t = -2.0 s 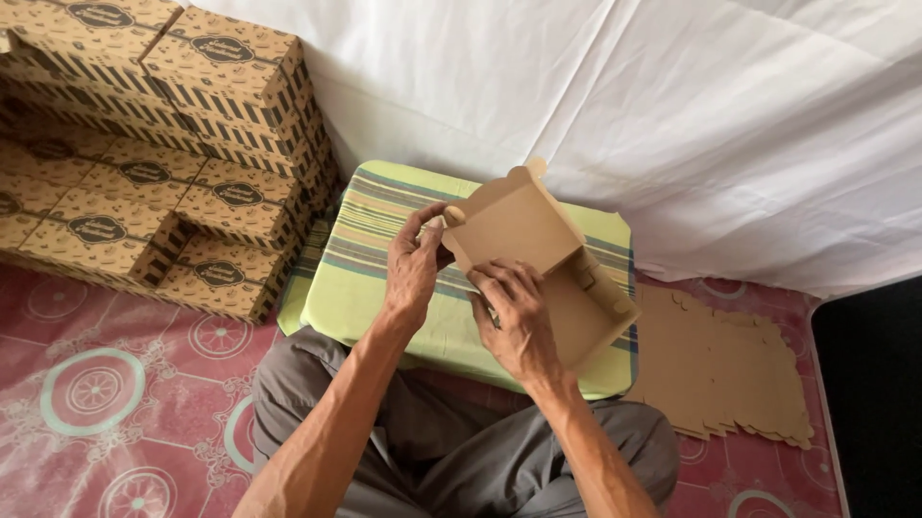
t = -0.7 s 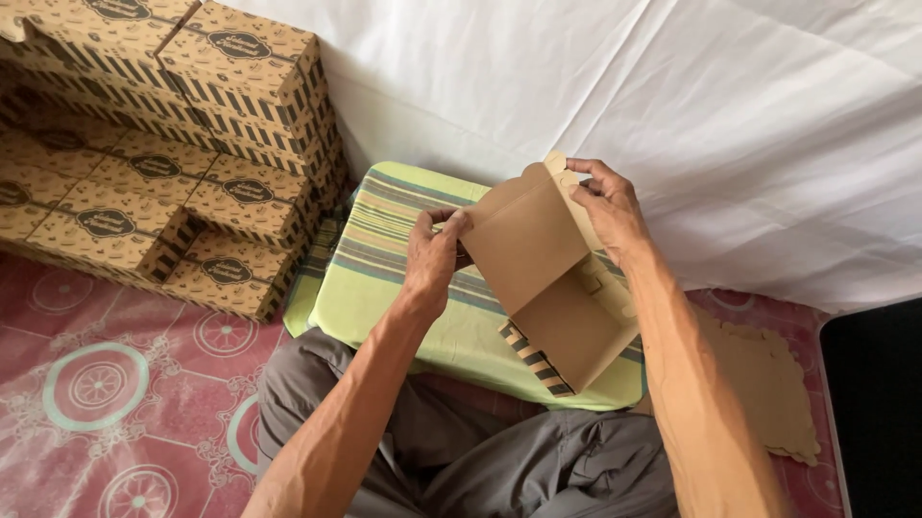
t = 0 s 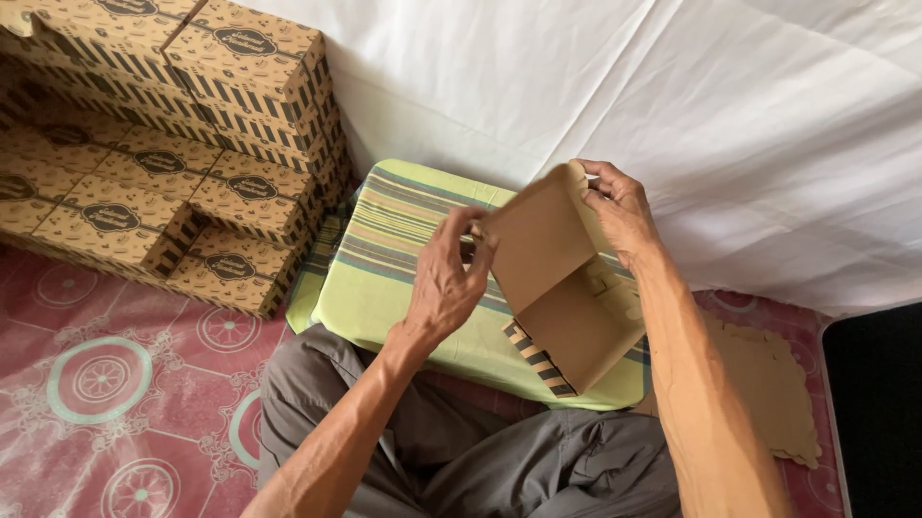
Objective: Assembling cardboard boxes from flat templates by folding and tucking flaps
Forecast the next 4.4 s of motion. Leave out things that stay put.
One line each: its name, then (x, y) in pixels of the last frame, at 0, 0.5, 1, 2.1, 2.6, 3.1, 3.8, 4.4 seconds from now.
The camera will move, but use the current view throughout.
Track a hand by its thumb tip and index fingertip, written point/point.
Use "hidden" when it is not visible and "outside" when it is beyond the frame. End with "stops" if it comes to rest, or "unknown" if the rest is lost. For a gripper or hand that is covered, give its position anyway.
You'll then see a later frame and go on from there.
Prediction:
left hand: (494, 235)/(487, 213) (492, 269)/(478, 228) (495, 278)/(482, 227) (471, 251)/(473, 256) (475, 248)/(471, 255) (469, 243)/(472, 252) (464, 253)/(463, 231) (472, 246)/(473, 235)
right hand: (583, 196)/(572, 165) (524, 237)/(519, 231) (484, 248)/(485, 246) stops

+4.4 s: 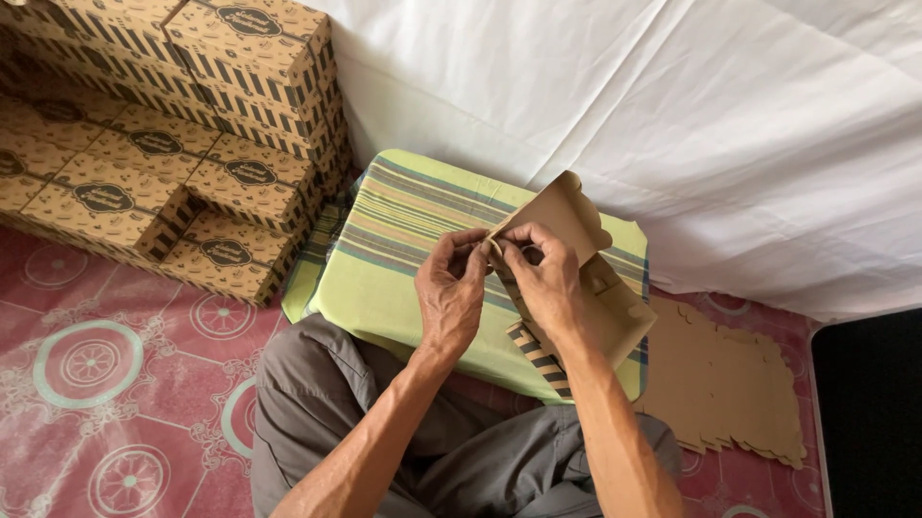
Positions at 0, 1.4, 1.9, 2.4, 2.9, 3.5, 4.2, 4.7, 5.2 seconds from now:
printed brown cardboard box: (569, 285) (565, 280) (556, 280) (485, 259) (503, 254) (496, 253) stops
left hand: (484, 243)/(485, 232) (469, 240)/(473, 232) (509, 260)/(470, 216) (465, 182)/(461, 142) (472, 177)/(468, 138) (612, 246)/(596, 233) (576, 238)/(578, 243) stops
right hand: (499, 249)/(496, 246) (503, 244)/(512, 236) (644, 321)/(637, 324) (573, 306)/(569, 301) (604, 228)/(616, 221) (592, 253)/(594, 250) (593, 248)/(595, 247) (587, 252)/(590, 252) (590, 252)/(590, 254)

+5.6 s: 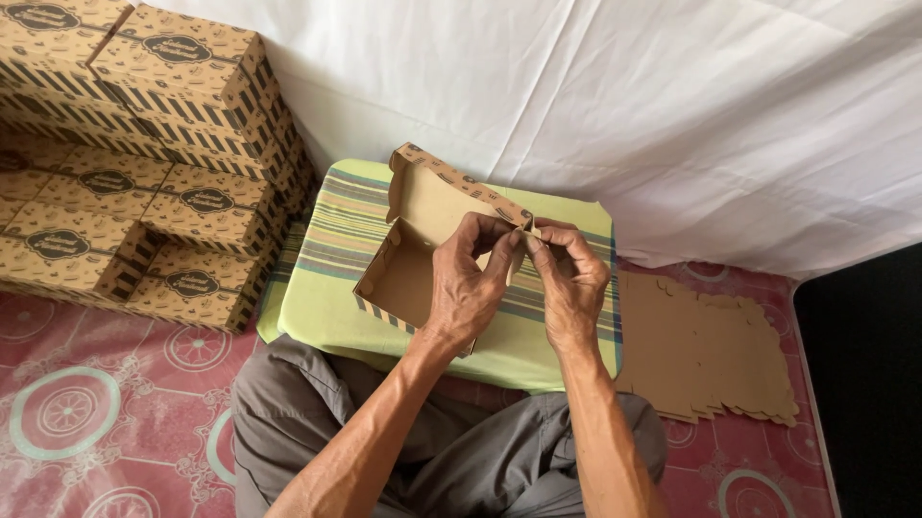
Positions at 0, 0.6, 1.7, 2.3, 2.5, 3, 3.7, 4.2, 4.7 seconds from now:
left hand: (515, 233)/(516, 238) (517, 241)/(516, 245) (502, 238)/(503, 244) (506, 239)/(505, 244) (506, 235)/(502, 242) (502, 229)/(502, 234) (509, 238)/(505, 242) (502, 232)/(493, 234) (473, 245)/(467, 244)
right hand: (533, 240)/(534, 240) (530, 241)/(531, 241) (524, 245)/(527, 245) (523, 248)/(526, 247) (527, 251)/(529, 247) (529, 249)/(530, 244) (530, 252)/(530, 248) (514, 252)/(517, 235) (538, 224)/(536, 212)

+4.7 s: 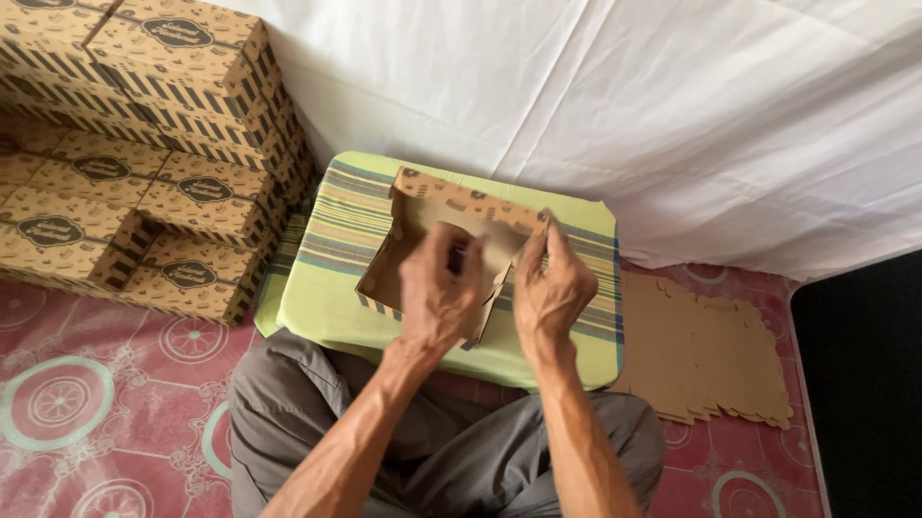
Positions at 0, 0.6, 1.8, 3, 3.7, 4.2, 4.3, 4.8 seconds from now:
printed brown cardboard box: (451, 255) (489, 245) (483, 266) (479, 272) (480, 272) (475, 271) stops
left hand: (481, 244)/(474, 243) (423, 188)/(418, 207) (416, 231)/(441, 192) (407, 292)/(430, 261) (397, 310)/(429, 262) (468, 314)/(482, 282) (468, 311)/(492, 284) (392, 293)/(396, 266)
right hand: (547, 224)/(544, 212) (574, 202)/(565, 196) (559, 261)/(555, 224) (536, 327)/(529, 293) (528, 333)/(522, 306) (490, 317)/(487, 277) (495, 312)/(489, 274) (475, 323)/(489, 270)

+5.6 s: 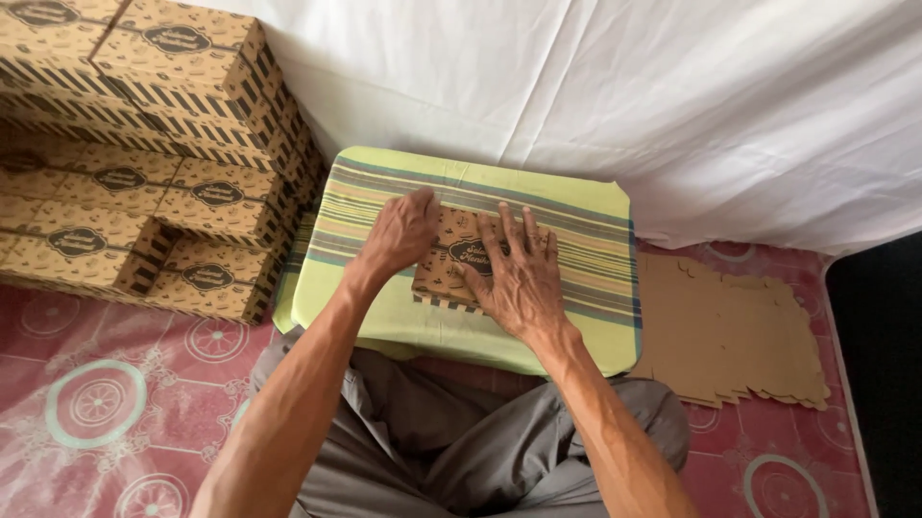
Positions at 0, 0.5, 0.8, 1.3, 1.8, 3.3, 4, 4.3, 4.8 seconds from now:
left hand: (436, 203)/(427, 223) (423, 268)/(408, 293) (478, 310)/(486, 253) (483, 300)/(500, 260) (483, 301)/(501, 260) (480, 297)/(497, 259) (480, 298)/(492, 259) (493, 288)/(494, 249) (486, 226)/(489, 219)
right hand: (459, 267)/(481, 213) (471, 256)/(485, 214) (488, 258)/(483, 216) (499, 302)/(501, 260) (523, 311)/(513, 297) (544, 258)/(555, 240) (537, 281)/(558, 262) (523, 259)/(548, 234) (533, 263)/(548, 236)

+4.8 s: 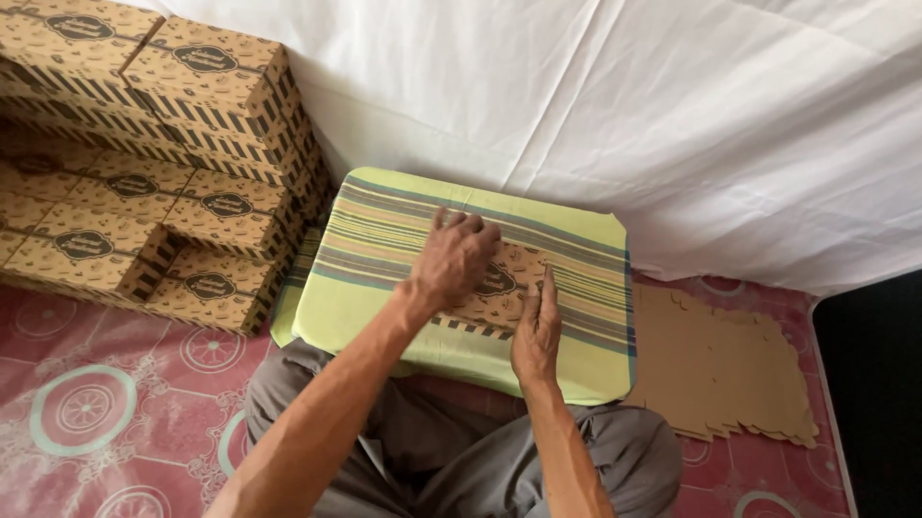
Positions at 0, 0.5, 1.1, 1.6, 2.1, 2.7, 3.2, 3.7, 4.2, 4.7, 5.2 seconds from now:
printed brown cardboard box: (488, 282) (484, 281) (323, 304) (180, 290) (191, 277) (217, 247) hidden hidden hidden hidden hidden
flat cardboard box template: (715, 363) (715, 363) (715, 363) (715, 363) (715, 363) (715, 363) (715, 363) (739, 369) (763, 367) (806, 363) (813, 225)
left hand: (493, 246)/(495, 240) (418, 300)/(416, 282) (285, 343)/(251, 323) (137, 314)/(101, 301) (144, 298)/(134, 317) (250, 262)/(233, 244) (387, 275)/(382, 259) (390, 272)/(390, 258) (393, 275)/(390, 261) (391, 275)/(388, 263) (387, 279)/(381, 264)
right hand: (537, 285)/(552, 260) (534, 282)/(538, 266) (368, 334)/(405, 287) (419, 395)/(411, 372) (501, 420)/(491, 408) (719, 454)/(726, 443) (599, 414)/(624, 391) (626, 414)/(628, 406) (698, 391)/(696, 403) (779, 348)/(775, 357) (658, 283)/(663, 284)

